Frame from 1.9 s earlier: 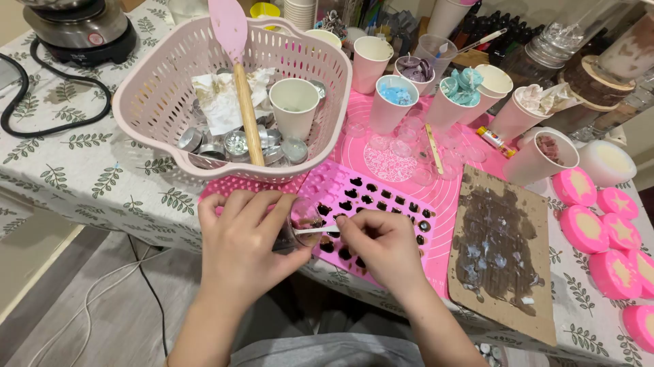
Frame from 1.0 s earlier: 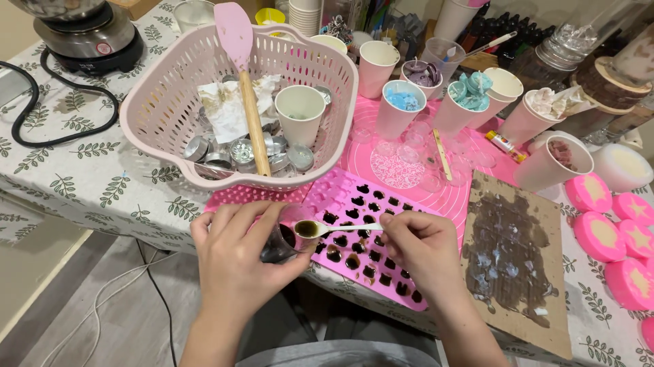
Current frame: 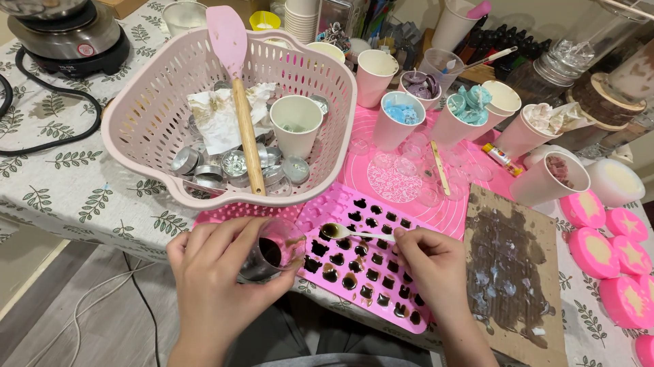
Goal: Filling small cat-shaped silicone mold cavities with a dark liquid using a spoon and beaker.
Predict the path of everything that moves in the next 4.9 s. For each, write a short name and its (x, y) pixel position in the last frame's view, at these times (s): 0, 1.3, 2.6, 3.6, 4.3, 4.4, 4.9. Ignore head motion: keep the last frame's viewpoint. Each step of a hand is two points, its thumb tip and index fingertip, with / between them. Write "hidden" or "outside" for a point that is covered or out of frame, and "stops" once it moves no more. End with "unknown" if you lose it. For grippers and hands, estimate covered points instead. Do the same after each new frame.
small clear beaker: (272, 250) (270, 252) (267, 252) (296, 255) (290, 248) (288, 248) (285, 244)
small white plastic spoon: (361, 234) (362, 236) (347, 267) (318, 252) (329, 243) (332, 240) (353, 229)
left hand: (292, 265)/(262, 220) (290, 267)/(260, 222) (289, 266)/(256, 222) (305, 274)/(289, 226) (305, 263)/(282, 218) (306, 260)/(280, 219) (302, 257)/(275, 214)
right hand: (399, 232)/(397, 252) (403, 236)/(398, 254) (383, 278)/(388, 282) (342, 247)/(349, 259) (372, 227)/(372, 245) (377, 225)/(379, 245) (401, 218)/(400, 238)

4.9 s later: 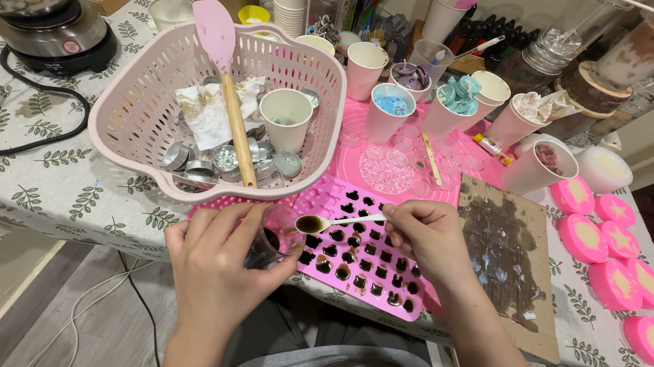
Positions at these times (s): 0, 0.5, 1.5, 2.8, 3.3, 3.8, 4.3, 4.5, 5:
small clear beaker: (274, 236) (270, 238) (261, 239) (297, 244) (304, 245) (294, 241) (286, 239) (283, 236) (277, 235)
small white plastic spoon: (343, 221) (359, 212) (358, 211) (325, 244) (323, 241) (332, 232) (342, 225) (348, 222) (363, 212)
left hand: (291, 249)/(262, 207) (288, 251)/(254, 209) (280, 255)/(248, 210) (314, 254)/(288, 214) (313, 262)/(294, 215) (309, 252)/(283, 211) (302, 250)/(274, 207) (301, 248)/(273, 205) (296, 246)/(266, 203)
right hand: (390, 209)/(390, 228) (402, 203)/(402, 224) (392, 209)/(396, 221) (357, 243)/(368, 252) (350, 228)/(349, 246) (376, 217)/(378, 239) (390, 212)/(389, 232) (395, 210)/(394, 230) (406, 204)/(405, 225)

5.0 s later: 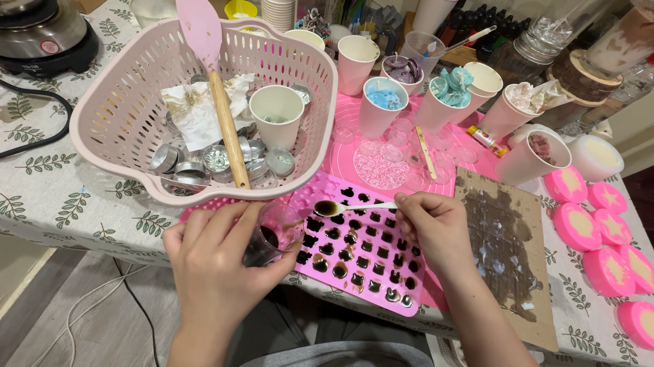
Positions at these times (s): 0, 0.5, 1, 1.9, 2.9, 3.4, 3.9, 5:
small clear beaker: (272, 234) (268, 237) (267, 238) (276, 240) (290, 242) (258, 245) (239, 246) (218, 242)
small white plastic spoon: (358, 207) (357, 207) (350, 210) (345, 222) (319, 237) (310, 229) (318, 224) (320, 234)
left hand: (292, 245)/(259, 202) (288, 247)/(255, 207) (286, 253)/(253, 209) (297, 249)/(265, 209) (307, 257)/(280, 211) (277, 258)/(243, 215) (258, 257)/(223, 218) (240, 250)/(200, 216)
right hand: (401, 198)/(401, 219) (395, 199)/(394, 221) (380, 210)/(386, 216) (397, 217)/(395, 234) (352, 221)/(356, 246) (355, 212)/(357, 235) (363, 207)/(364, 232) (356, 222)/(358, 237)

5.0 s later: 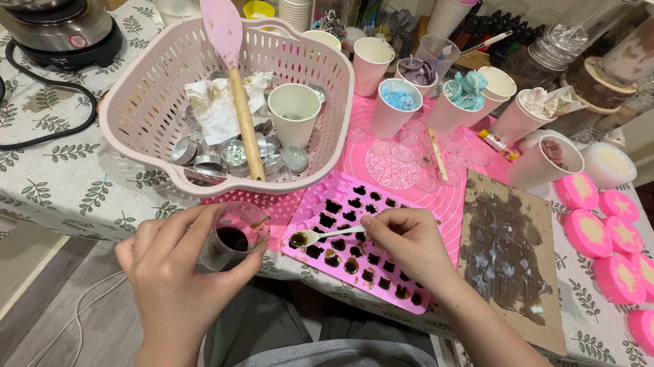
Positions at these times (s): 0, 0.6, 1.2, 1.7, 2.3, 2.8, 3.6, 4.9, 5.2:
small clear beaker: (234, 236) (235, 237) (235, 237) (235, 236) (237, 237) (236, 239) (283, 249) (267, 240) (260, 240)
small white plastic spoon: (331, 233) (330, 234) (330, 234) (328, 234) (336, 223) (326, 240) (304, 246) (331, 225) (340, 221)
left hand: (254, 244)/(219, 209) (255, 242)/(219, 209) (254, 243)/(218, 210) (254, 243)/(218, 210) (257, 244)/(222, 209) (256, 245)/(222, 211) (293, 268)/(271, 218) (283, 251)/(256, 211) (277, 251)/(248, 211)
right hand: (367, 223)/(367, 238) (365, 225)/(366, 238) (365, 226)/(365, 237) (361, 229)/(366, 244) (371, 222)/(373, 234) (350, 260)/(360, 257) (332, 248)/(346, 255) (375, 210)/(379, 231) (383, 207)/(385, 226)

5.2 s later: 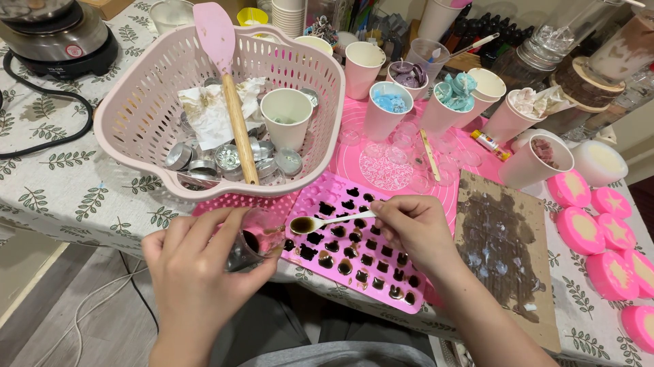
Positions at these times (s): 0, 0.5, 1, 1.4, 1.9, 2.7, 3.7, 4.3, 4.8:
small clear beaker: (254, 240) (248, 243) (247, 244) (248, 244) (251, 244) (284, 244) (270, 236) (261, 237) (254, 240)
small white plastic spoon: (334, 220) (333, 223) (328, 225) (322, 230) (350, 215) (302, 245) (319, 226) (343, 210) (341, 213)
left hand: (271, 251)/(242, 212) (266, 252)/(235, 217) (266, 255)/(234, 217) (265, 254)/(233, 217) (269, 256)/(239, 215) (293, 270)/(280, 219) (280, 256)/(256, 208) (275, 253)/(249, 213) (272, 251)/(244, 216)
right hand: (377, 206)/(379, 225) (369, 211)/(370, 229) (359, 225)/(366, 234) (353, 239)/(361, 246) (399, 222)/(394, 236) (327, 241)/(331, 246) (364, 210)/(367, 228) (384, 199)/(384, 219) (375, 205)/(377, 223)

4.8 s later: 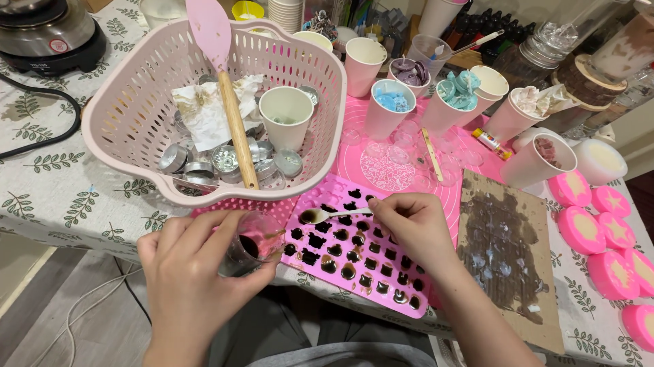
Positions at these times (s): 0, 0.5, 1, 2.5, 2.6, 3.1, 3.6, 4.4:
small clear beaker: (251, 244) (250, 244) (250, 244) (291, 250) (292, 249) (283, 248) (275, 243) (270, 245)
small white plastic spoon: (339, 213) (333, 213) (324, 218) (309, 253) (311, 252) (318, 236) (333, 218) (349, 200)
left hand: (270, 255)/(241, 219) (268, 255)/(239, 219) (270, 255)/(242, 219) (294, 274)/(280, 222) (297, 275)/(282, 222) (295, 260)/(272, 219) (293, 258)/(261, 217) (286, 261)/(253, 216)
right hand: (375, 205)/(376, 223) (364, 206)/(369, 219) (342, 234)/(359, 238) (336, 243)/(338, 257) (335, 239)/(339, 258) (362, 221)/(361, 236) (379, 206)/(384, 224) (388, 191)/(390, 211)

